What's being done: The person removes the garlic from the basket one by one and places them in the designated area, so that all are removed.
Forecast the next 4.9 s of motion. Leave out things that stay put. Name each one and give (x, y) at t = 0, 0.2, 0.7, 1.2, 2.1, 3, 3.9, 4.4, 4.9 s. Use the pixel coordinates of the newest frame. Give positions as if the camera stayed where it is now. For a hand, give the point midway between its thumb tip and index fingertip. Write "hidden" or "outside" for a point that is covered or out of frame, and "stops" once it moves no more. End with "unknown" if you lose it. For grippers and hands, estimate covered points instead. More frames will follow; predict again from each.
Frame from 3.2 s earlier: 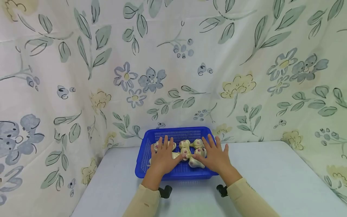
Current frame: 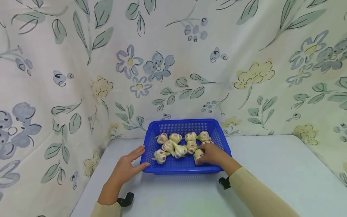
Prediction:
white garlic bulb: (199, 156) (198, 152) (202, 142) (226, 127) (241, 136) (232, 141) (234, 140) stops
right hand: (197, 157) (195, 153) (200, 142) (227, 128) (242, 136) (236, 142) (239, 142) stops

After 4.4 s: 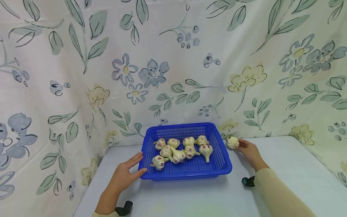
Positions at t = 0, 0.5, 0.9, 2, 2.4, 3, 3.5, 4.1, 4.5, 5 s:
white garlic bulb: (190, 151) (190, 151) (190, 151) (190, 151) (188, 153) (188, 154) (186, 151) (195, 129) (216, 122) (241, 125)
right hand: (238, 145) (239, 144) (233, 128) (187, 147) (187, 155) (186, 156) (184, 152) (195, 128) (216, 120) (242, 124)

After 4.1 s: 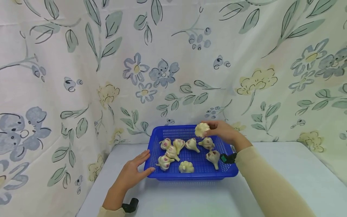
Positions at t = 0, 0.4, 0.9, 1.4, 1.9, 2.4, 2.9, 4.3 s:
white garlic bulb: (202, 130) (223, 124) (249, 128) (257, 143) (257, 149) (253, 149) stops
right hand: (202, 129) (223, 122) (250, 127) (258, 142) (258, 148) stops

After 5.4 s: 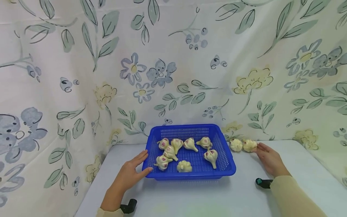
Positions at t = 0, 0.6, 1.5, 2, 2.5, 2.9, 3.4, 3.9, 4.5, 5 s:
white garlic bulb: (189, 144) (189, 144) (189, 144) (189, 144) (188, 144) (189, 144) (188, 142) (184, 137) (182, 132) (187, 125)
right hand: (258, 145) (246, 119) (192, 131) (189, 142) (188, 146) (188, 144) (187, 143) (184, 138) (181, 132) (187, 126)

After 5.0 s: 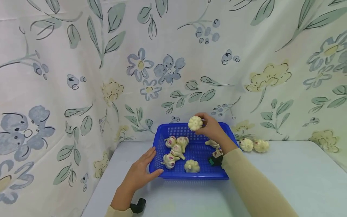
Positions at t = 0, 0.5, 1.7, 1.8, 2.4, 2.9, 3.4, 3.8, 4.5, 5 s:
white garlic bulb: (195, 124) (225, 113) (284, 137) (284, 141) (281, 148) (277, 147) stops
right hand: (195, 124) (224, 114) (283, 138) (284, 142) (283, 150) (280, 149) (280, 149) (281, 148) (287, 147) (276, 128)

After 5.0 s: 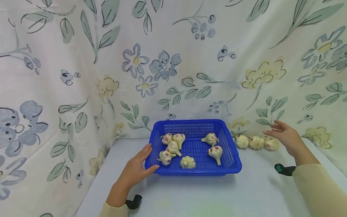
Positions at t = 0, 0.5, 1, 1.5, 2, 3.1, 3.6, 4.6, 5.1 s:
right hand: (271, 125) (235, 110) (200, 123) (185, 138) (185, 150) (184, 161) (180, 164) (185, 166) (186, 166)

